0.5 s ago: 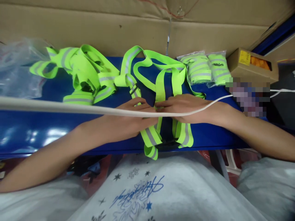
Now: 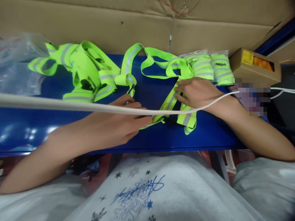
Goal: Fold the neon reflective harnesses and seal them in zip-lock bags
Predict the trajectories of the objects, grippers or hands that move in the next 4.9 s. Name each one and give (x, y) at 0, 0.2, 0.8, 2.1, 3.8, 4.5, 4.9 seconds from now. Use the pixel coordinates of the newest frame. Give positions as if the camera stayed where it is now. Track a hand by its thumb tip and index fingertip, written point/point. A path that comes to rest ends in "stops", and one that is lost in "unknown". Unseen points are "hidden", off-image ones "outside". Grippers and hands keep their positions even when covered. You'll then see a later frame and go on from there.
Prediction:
neon green reflective harness: (170, 98) (168, 99) (166, 95) (169, 105) (165, 76) (167, 66) (167, 65)
left hand: (141, 127)/(146, 127) (154, 143)/(153, 127) (148, 132)/(159, 134) (127, 137)/(132, 121) (152, 16)/(152, 17) outside unknown

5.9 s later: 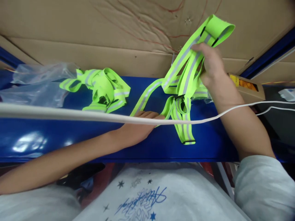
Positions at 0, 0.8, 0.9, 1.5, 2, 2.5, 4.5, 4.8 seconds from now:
neon green reflective harness: (183, 87) (188, 93) (188, 93) (182, 94) (161, 110) (166, 104) (151, 92) (150, 89)
left hand: (155, 124)/(163, 120) (163, 85)/(163, 72) (163, 83)/(163, 74) (153, 91)/(152, 82) (160, 74)/(164, 72) (172, 60)/(170, 52) (159, 5)/(152, 21) (176, 104)/(173, 93)
right hand: (190, 49)/(194, 44) (201, 54)/(198, 52) (202, 54)/(199, 52) (192, 59)/(192, 55) (190, 130)/(169, 117) (168, 69)/(168, 57) (176, 106)/(175, 83) (184, 99)/(180, 94)

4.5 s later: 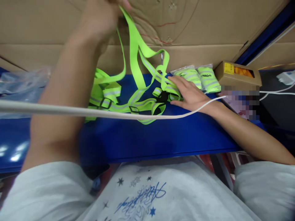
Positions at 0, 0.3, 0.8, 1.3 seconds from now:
neon green reflective harness: (143, 89) (141, 86) (150, 100) (149, 98)
left hand: outside/(134, 10) (169, 100)/(165, 88) (164, 106)/(165, 102) (159, 115)/(156, 112)
right hand: (171, 101)/(167, 78) (178, 93)/(174, 88) (168, 110)/(161, 91) (163, 117)/(160, 104)

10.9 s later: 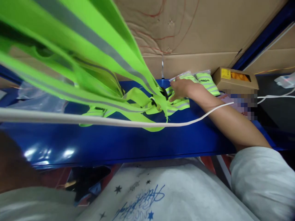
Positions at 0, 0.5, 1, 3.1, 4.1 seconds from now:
neon green reflective harness: (134, 86) (109, 112) (136, 105) (148, 115) (144, 115)
right hand: (171, 101)/(172, 88) (167, 105)/(161, 90) (186, 58)/(182, 47) (139, 119)/(131, 125) (132, 131)/(131, 128)

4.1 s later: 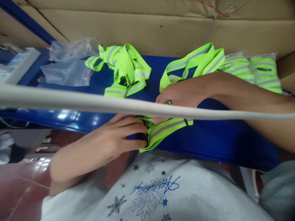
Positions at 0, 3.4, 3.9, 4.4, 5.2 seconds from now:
neon green reflective harness: (175, 101) (171, 90) (170, 88) (172, 84) (175, 95)
left hand: (137, 137)/(143, 147) (141, 133)/(145, 124) (142, 130)/(144, 128) (142, 135)/(146, 134) (146, 126)/(160, 120)
right hand: (158, 117)/(156, 112) (173, 113)/(173, 116) (170, 108)/(160, 105) (169, 101)/(163, 107) (172, 79)/(167, 85)

